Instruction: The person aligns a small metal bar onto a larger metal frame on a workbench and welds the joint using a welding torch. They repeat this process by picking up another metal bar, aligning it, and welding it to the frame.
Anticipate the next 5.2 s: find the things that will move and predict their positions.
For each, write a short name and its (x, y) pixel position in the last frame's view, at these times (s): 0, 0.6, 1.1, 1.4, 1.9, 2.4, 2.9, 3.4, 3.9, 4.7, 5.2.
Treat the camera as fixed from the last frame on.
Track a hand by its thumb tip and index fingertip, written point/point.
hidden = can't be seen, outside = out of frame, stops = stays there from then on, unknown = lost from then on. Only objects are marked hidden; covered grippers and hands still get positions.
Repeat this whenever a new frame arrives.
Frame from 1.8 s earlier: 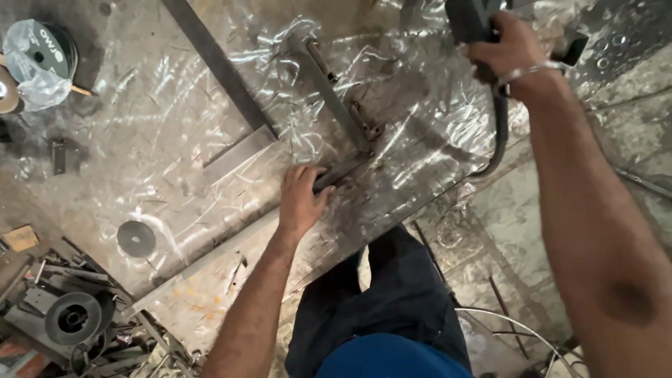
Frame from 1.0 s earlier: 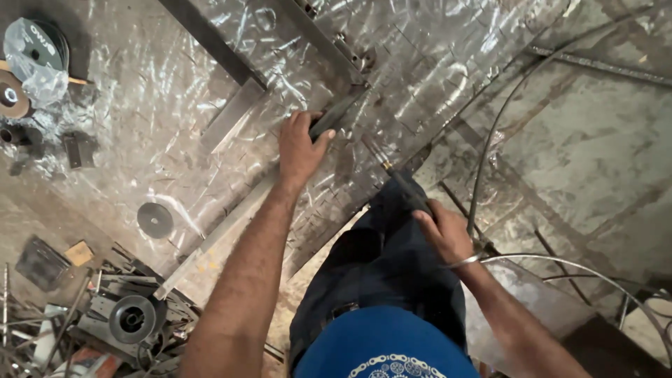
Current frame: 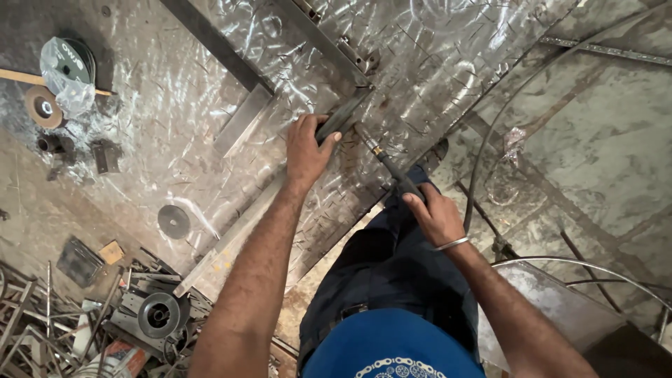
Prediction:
black welding torch: (400, 175) (400, 179) (407, 175) (407, 175) (406, 179) (408, 177) (416, 176) (427, 166) (408, 198) (384, 187) (383, 174)
left hand: (338, 135)/(326, 120) (340, 135)/(326, 119) (341, 136)/(328, 120) (341, 136)/(328, 120) (343, 136)/(329, 122) (342, 135)/(329, 121) (340, 134)/(327, 118) (341, 136)/(327, 117) (347, 128)/(331, 109) (377, 187)/(377, 192) (369, 177)/(378, 189)
right hand: (407, 196)/(416, 193) (406, 198)/(415, 199) (416, 194)/(420, 192) (415, 195)/(425, 191) (411, 196)/(424, 200) (413, 193)/(424, 201) (423, 200)/(430, 193) (437, 187)/(447, 192) (429, 233)/(432, 206) (387, 210)/(410, 192) (387, 195)/(414, 185)

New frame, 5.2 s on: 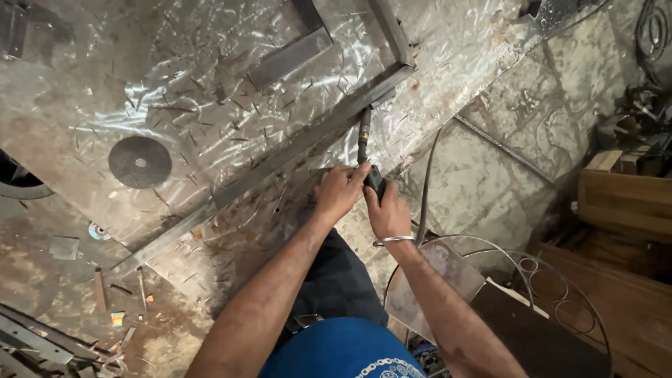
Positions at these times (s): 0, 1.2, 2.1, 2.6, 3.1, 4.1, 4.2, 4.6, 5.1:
black welding torch: (368, 168) (378, 162) (379, 162) (379, 160) (392, 170) (369, 182) (365, 190) (350, 219) (341, 229)
small metal bar: hidden hidden hidden hidden hidden (235, 221) (226, 216) (226, 213) (220, 207)
left hand: (368, 165)/(359, 182) (380, 161)/(370, 169) (382, 158)/(372, 168) (384, 159)/(373, 172) (356, 208)/(342, 204) (237, 222)/(226, 216) (234, 216)/(225, 212) (231, 226)/(228, 224) (208, 224)/(208, 215)
right hand: (367, 189)/(385, 183) (379, 179)/(389, 180) (381, 177)/(388, 180) (383, 179)/(388, 183) (403, 200)/(399, 187) (379, 205)/(383, 203) (378, 216)/(378, 201) (363, 244)/(367, 222) (349, 248)/(353, 226)

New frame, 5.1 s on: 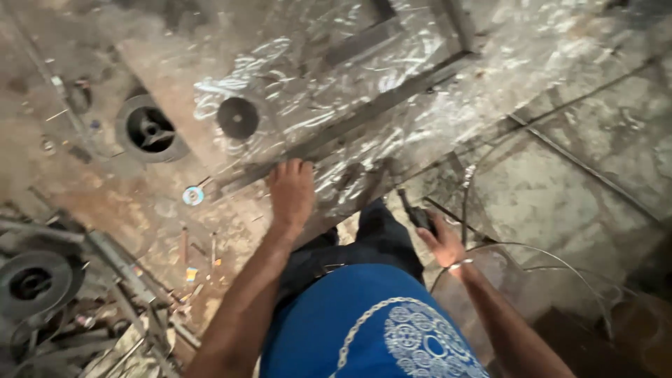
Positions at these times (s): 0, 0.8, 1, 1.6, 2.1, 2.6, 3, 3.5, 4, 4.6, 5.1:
black welding torch: (414, 212) (412, 207) (415, 209) (415, 211) (429, 198) (445, 177) (406, 180) (397, 180) (399, 174) stops
small metal bar: (316, 165) (310, 153) (310, 152) hidden hidden hidden (285, 177) (283, 176) (292, 191) (293, 185) (292, 204)
left hand: (308, 173)/(309, 166) (310, 160)/(310, 155) (312, 158)/(308, 154) (313, 153)/(306, 152) (309, 154)/(304, 153) (293, 176)/(283, 177) (279, 182)/(287, 184) (275, 180)/(267, 190) (290, 210)/(282, 212) (287, 199)/(282, 209) (278, 213)/(275, 218)
right hand: (419, 230)/(425, 212) (419, 228)/(425, 209) (421, 228)/(428, 210) (423, 232)/(429, 212) (438, 221)/(444, 202) (462, 198)/(459, 179) (429, 189)/(424, 176) (416, 189)/(410, 175) stops

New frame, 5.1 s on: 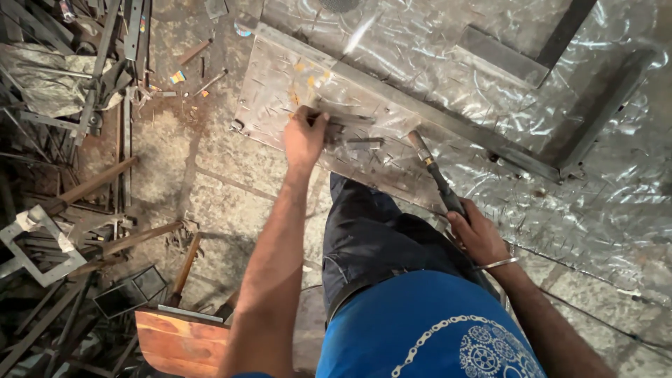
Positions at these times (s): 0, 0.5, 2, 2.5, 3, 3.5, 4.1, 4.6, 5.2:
black welding torch: (446, 192) (447, 191) (493, 193) (471, 193) (477, 194) (471, 189) (539, 189) outside (634, 229)
small metal bar: (344, 119) (341, 103) (467, 220) (441, 211) (454, 214) (449, 202) (423, 175) (327, 135) (334, 145)
left hand: (326, 112)/(319, 113) (343, 128)/(343, 113) (469, 242)/(491, 232) (459, 239)/(476, 229) (471, 242)/(485, 236) (471, 243)/(478, 222) (441, 219)/(438, 188) (337, 152)/(337, 146) (339, 172)/(333, 147)
right hand: (451, 214)/(453, 205) (451, 214)/(452, 207) (493, 280)/(496, 222) (487, 275)/(505, 219) (483, 270)/(505, 219) (460, 258)/(491, 215) (515, 245)/(523, 240) outside (623, 232)/(619, 237)

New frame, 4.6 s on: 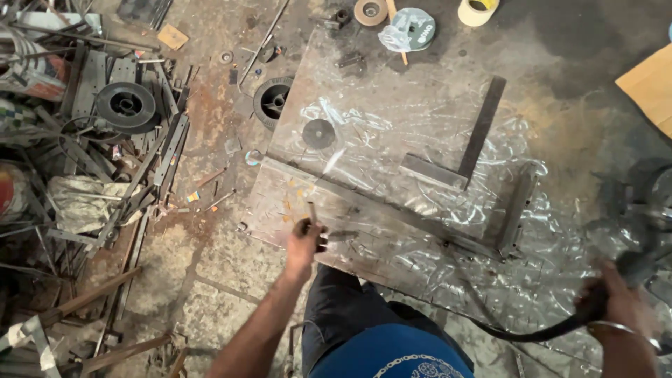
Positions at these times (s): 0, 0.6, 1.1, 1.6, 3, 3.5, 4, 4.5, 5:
black welding torch: (635, 262) (599, 296) (585, 297) (582, 299) (575, 303) stops
small metal bar: (313, 217) (319, 225) (328, 214) (330, 223) (292, 192) (304, 190) stops
small metal bar: (341, 235) (341, 235) hidden hidden (337, 204) (386, 245) (464, 277) (457, 231) (467, 203)
left hand: (320, 223)/(320, 220) (321, 238)/(317, 222) (334, 225)/(334, 215) (338, 239)/(331, 221) (297, 215)/(288, 204) (385, 233)/(384, 227) (466, 270)/(462, 276) (476, 231)/(468, 236) (483, 206)/(477, 204)
right hand: (604, 265)/(600, 271) (582, 292)/(582, 299) (555, 301)/(575, 313) (553, 301)/(590, 321) (334, 219)/(334, 205) (391, 256)/(394, 249) (476, 287)/(484, 286) (482, 286)/(485, 282) (510, 285)/(532, 282)

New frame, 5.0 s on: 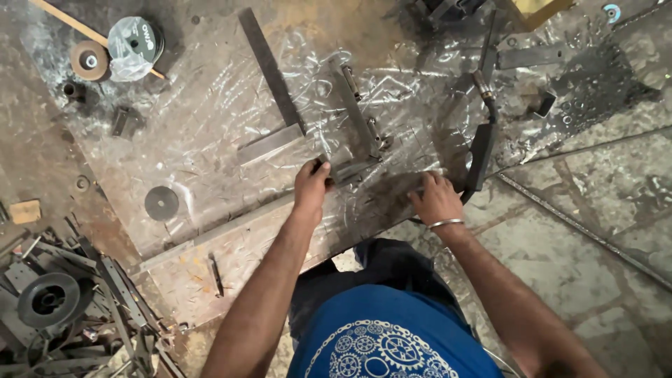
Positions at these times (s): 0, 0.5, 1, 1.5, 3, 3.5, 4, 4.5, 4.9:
black welding torch: (486, 136) (486, 136) (486, 136) (486, 136) (486, 136) (486, 136) (486, 136) (504, 138) (456, 209)
small metal bar: (320, 168) (335, 135) (346, 132) (347, 133) (349, 131) (349, 129) (356, 125) (360, 129) hidden
left hand: (327, 164)/(327, 162) (341, 137)/(334, 127) (351, 136)/(345, 123) (352, 140)/(343, 126) (355, 137)/(346, 123) (356, 135)/(347, 121) (361, 130)/(350, 130) (364, 129)/(355, 129) (364, 129)/(359, 123)
right hand: (410, 194)/(425, 173) (410, 201)/(422, 174) (409, 202)/(421, 176) (408, 203)/(421, 176) (410, 204)/(421, 176) (409, 203)/(420, 174) (456, 164)/(476, 145) (488, 149)/(495, 153) (452, 208)/(439, 210)

